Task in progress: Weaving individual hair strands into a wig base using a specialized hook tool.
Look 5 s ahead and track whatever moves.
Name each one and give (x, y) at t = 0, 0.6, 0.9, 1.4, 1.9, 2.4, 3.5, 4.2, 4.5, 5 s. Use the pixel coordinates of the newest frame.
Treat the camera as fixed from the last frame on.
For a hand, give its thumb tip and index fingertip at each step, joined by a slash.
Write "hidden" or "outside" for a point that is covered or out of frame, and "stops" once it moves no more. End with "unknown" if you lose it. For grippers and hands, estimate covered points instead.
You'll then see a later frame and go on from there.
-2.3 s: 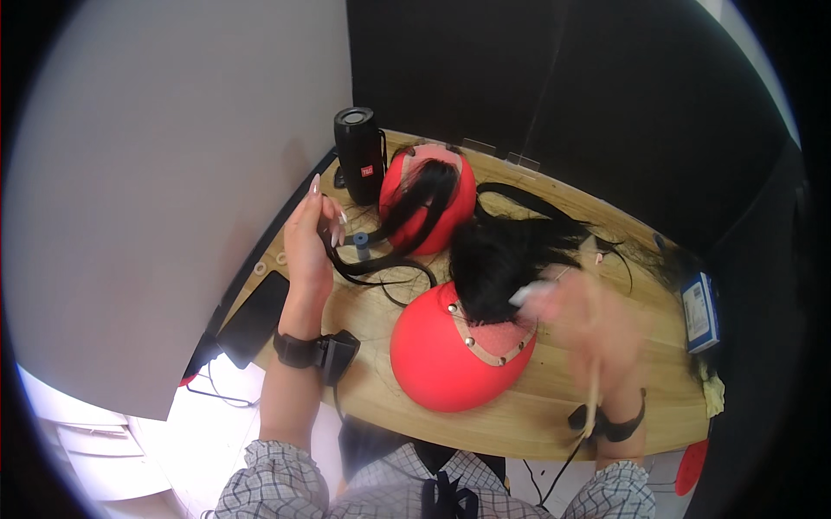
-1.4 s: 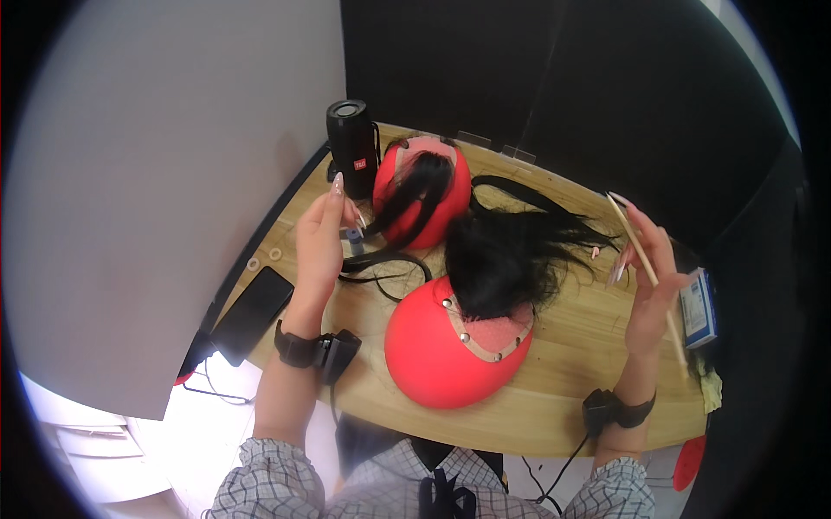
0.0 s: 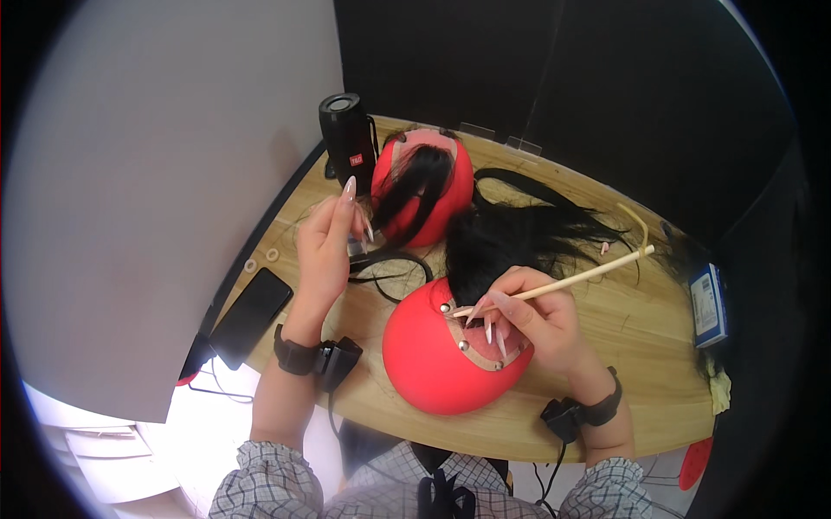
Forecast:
wooden ventilating hook tool: (561, 284) (565, 272) (569, 274) (566, 273) (567, 272) (565, 271) (570, 281) (566, 274) (557, 261) (546, 249)
long thin bundle of black hair: (364, 261) (366, 261) (367, 260) (367, 260) (367, 259) (368, 260) (368, 261) (369, 260) (371, 259) (393, 257)
left hand: (347, 197)/(355, 229) (348, 198)/(354, 229) (347, 198)/(357, 235) (350, 198)/(358, 236) (352, 197)/(358, 236) (352, 198)/(360, 238) (355, 200)/(361, 238) (356, 200)/(362, 239) (358, 200)/(363, 236) (388, 218)/(380, 237)
right hand: (502, 299)/(489, 306) (502, 297)/(498, 307) (501, 301)/(498, 309) (500, 301)/(495, 307) (500, 301)/(495, 308) (500, 301)/(495, 307) (505, 302)/(494, 312) (503, 298)/(490, 302) (509, 285)/(492, 302) (503, 274)/(486, 300)

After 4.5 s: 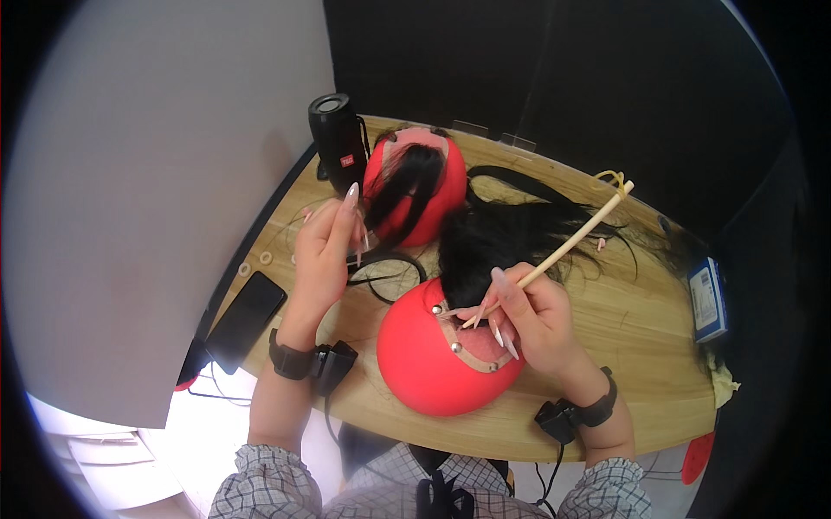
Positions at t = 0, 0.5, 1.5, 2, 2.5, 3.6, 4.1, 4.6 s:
wooden ventilating hook tool: (552, 259) (540, 247) (523, 238) (530, 241) stops
long thin bundle of black hair: (364, 261) (385, 258) (396, 283) (396, 286) (384, 294) (404, 295) (413, 295) (402, 297)
left hand: (349, 202)/(355, 238) (379, 219)/(372, 238) (428, 350)/(434, 340) (425, 362)/(434, 346) (409, 376)/(428, 359) (428, 343)/(427, 343) (437, 344)/(434, 339) (426, 376)/(437, 363)
right hand: (503, 285)/(486, 302) (497, 273)/(480, 301) (483, 273)/(469, 289) (491, 267)/(478, 292) (492, 268)/(477, 290) (491, 270)/(483, 276) stops

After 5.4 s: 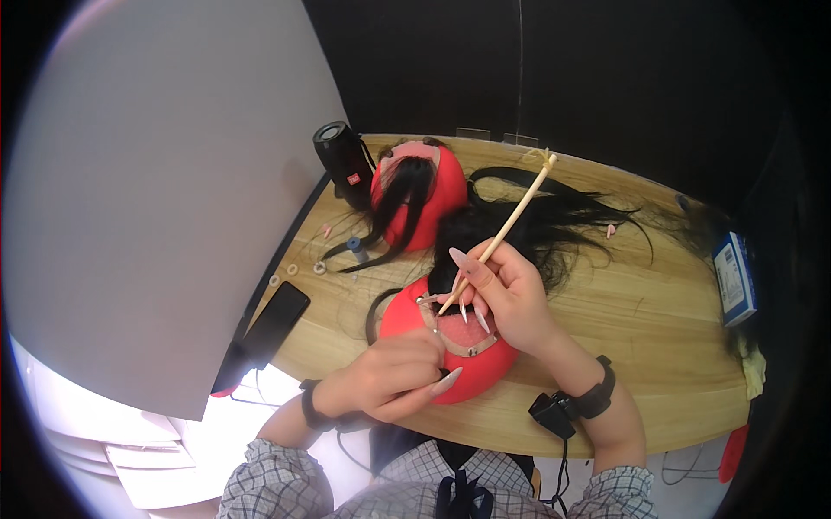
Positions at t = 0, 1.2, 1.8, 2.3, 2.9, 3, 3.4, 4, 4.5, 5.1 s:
wooden ventilating hook tool: (500, 237) (506, 239) (508, 245) (504, 244) (505, 239) (504, 239) (507, 240) (523, 234) (512, 212) (560, 155)
long thin bundle of black hair: (371, 320) (371, 322) (372, 333) (370, 334) (371, 334) (371, 334) (371, 335) (368, 326) (354, 382) (296, 347)
left hand: (446, 379)/(424, 385) (450, 372)/(428, 387) (457, 393)/(433, 406) (443, 392)/(423, 405) (442, 391)/(423, 404) (442, 391)/(423, 404) (443, 392)/(424, 405) (423, 380)/(405, 395) (326, 326)/(333, 357) (236, 282)/(246, 306)
right hand: (465, 260)/(461, 267) (474, 260)/(467, 267) (471, 271)/(464, 279) (467, 271)/(462, 280) (466, 273)/(458, 272) (465, 272)/(461, 273) (463, 272)/(472, 277) (476, 262)/(481, 266) (479, 230)/(463, 227) (546, 148)/(515, 157)

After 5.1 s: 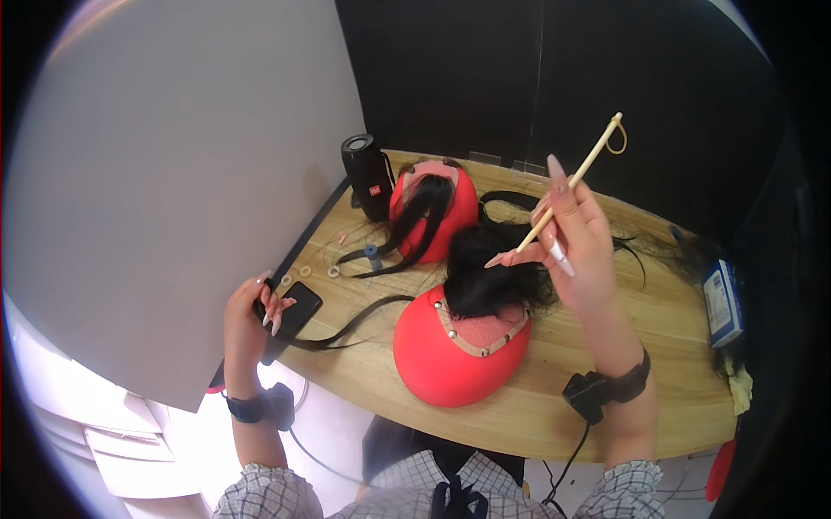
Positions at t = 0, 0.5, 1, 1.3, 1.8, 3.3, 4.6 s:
wooden ventilating hook tool: (571, 183) (613, 141) (581, 280) (496, 325) (520, 312) (551, 289) (555, 283)
long thin bundle of black hair: (309, 344) (404, 351) (396, 269) (383, 267) (363, 249) (354, 273) hidden
left hand: (255, 275)/(263, 300) (457, 294)/(441, 330) (445, 204)/(434, 253) (427, 194)/(424, 238) (382, 162)/(407, 188) (392, 169)/(388, 213) unknown
right hand: (561, 176)/(533, 182) (623, 128)/(581, 105) (532, 270)/(514, 259) (448, 317)/(440, 304) (474, 291)/(470, 292) (493, 295)/(502, 311) (497, 279)/(505, 301)

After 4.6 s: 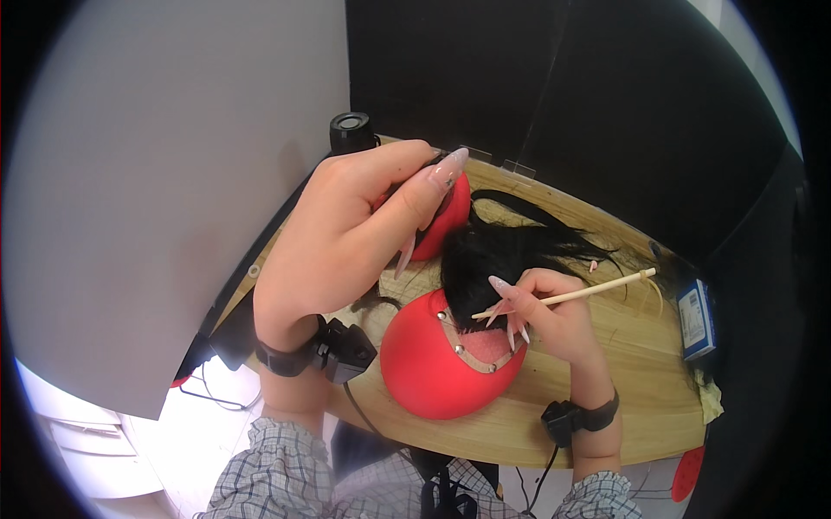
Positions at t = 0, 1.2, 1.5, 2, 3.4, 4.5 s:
wooden ventilating hook tool: (566, 297) (678, 290) (560, 287) (531, 280) (551, 278) (619, 249)
long thin bundle of black hair: hidden (436, 251) (450, 282) (449, 300) (454, 263) (458, 223)
right hand: (506, 289)/(510, 312) (640, 250)/(631, 229) (511, 268)/(534, 200) (505, 250)/(510, 206) (527, 257)/(543, 191) (596, 232)/(608, 202)

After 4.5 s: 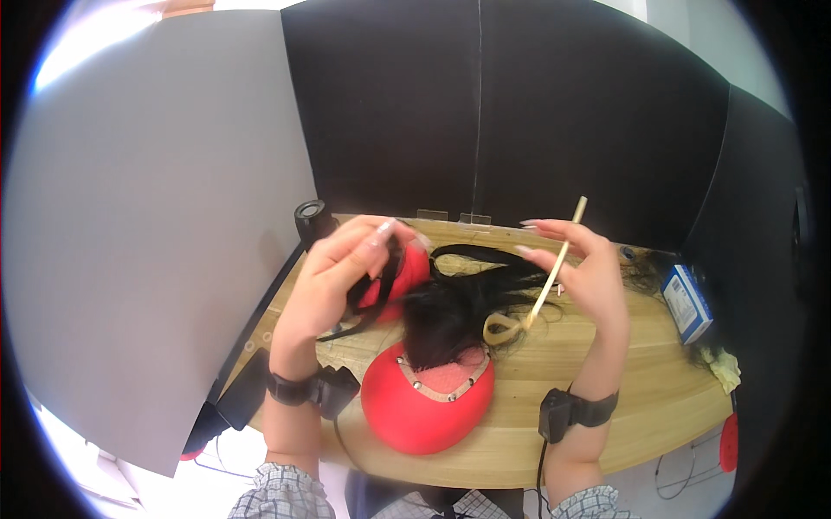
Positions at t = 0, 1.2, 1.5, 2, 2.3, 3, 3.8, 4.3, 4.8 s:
wooden ventilating hook tool: (557, 266) (495, 313) (499, 309) (500, 299) (518, 300) (502, 301) (514, 303) stops
long thin bundle of black hair: (386, 279) (437, 274) (444, 283) (445, 286) (442, 273) (468, 287) stops
left hand: (377, 229)/(382, 268) (432, 262)/(452, 275) (444, 270)/(455, 277) (431, 279)/(452, 289) (442, 283)/(457, 278) (465, 310)/(476, 303) (455, 314)/(470, 296) (450, 317)/(462, 304) (453, 316)/(477, 296)
right hand: (528, 258)/(538, 227) (458, 305)/(458, 252) (466, 282)/(461, 253) (470, 280)/(468, 256) (471, 305)/(469, 240) (464, 290)/(452, 262) (472, 283)/(470, 254) (473, 281)/(467, 257) (473, 282)/(472, 251)

